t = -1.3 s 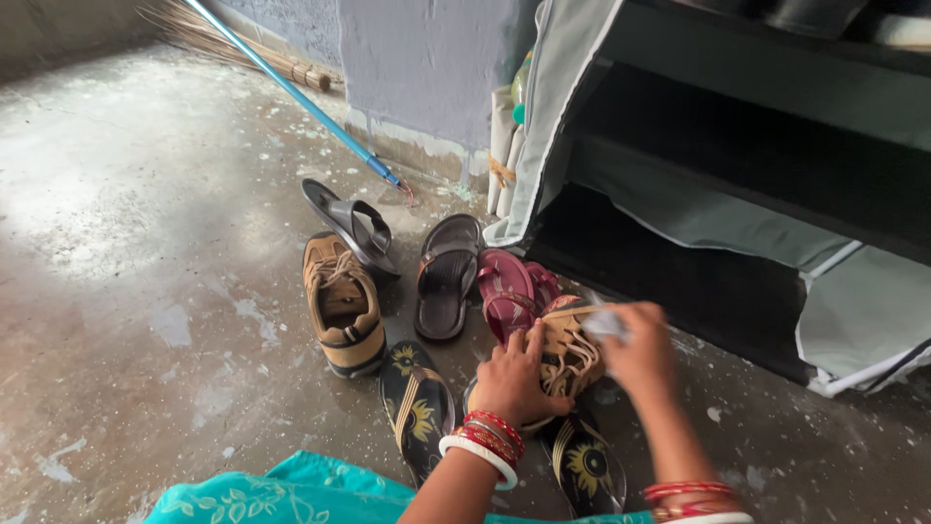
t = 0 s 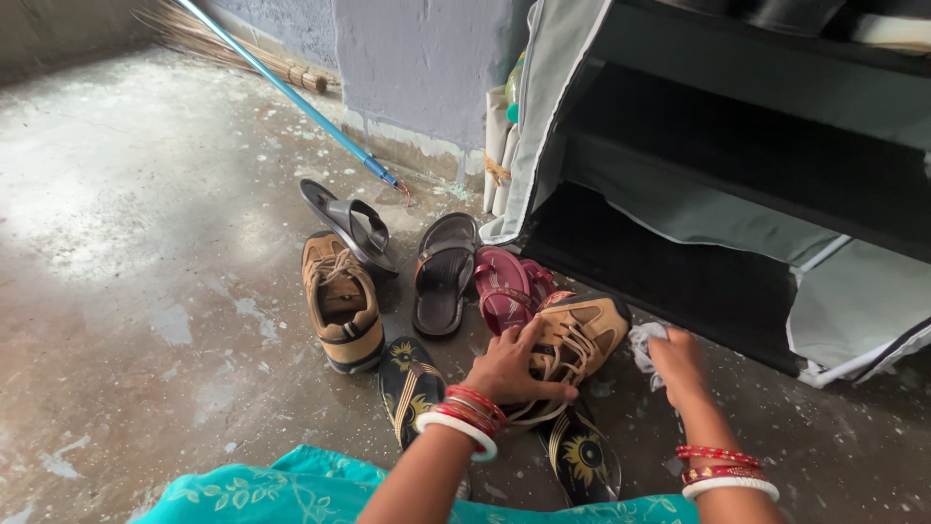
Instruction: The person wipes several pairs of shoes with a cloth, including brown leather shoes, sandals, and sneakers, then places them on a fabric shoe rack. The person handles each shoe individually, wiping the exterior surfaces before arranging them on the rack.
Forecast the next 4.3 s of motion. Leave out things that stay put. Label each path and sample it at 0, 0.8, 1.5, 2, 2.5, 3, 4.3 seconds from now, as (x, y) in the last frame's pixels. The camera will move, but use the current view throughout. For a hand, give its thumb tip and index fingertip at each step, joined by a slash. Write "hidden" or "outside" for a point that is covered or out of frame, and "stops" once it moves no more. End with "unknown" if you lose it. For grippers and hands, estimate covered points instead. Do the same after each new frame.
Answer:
tan lace-up sneaker: (567, 351) (584, 327) (676, 203) (716, 163) (718, 77) (667, 83) (662, 89)
small white wiping cloth: (646, 349) (627, 322) (695, 288) (759, 257) (720, 174) (694, 117) (693, 121)
left hand: (563, 403)/(534, 316) (541, 333)/(543, 293) (639, 223)/(618, 183) (699, 169)/(652, 151) (717, 92)/(678, 112) (687, 88)/(660, 111) (689, 85)/(659, 113)
right hand: (652, 345)/(639, 341) (623, 326)/(608, 310) (630, 342)/(687, 264) (676, 274)/(725, 233) (679, 143)/(718, 128) (659, 120)/(692, 87) (662, 124)/(703, 91)

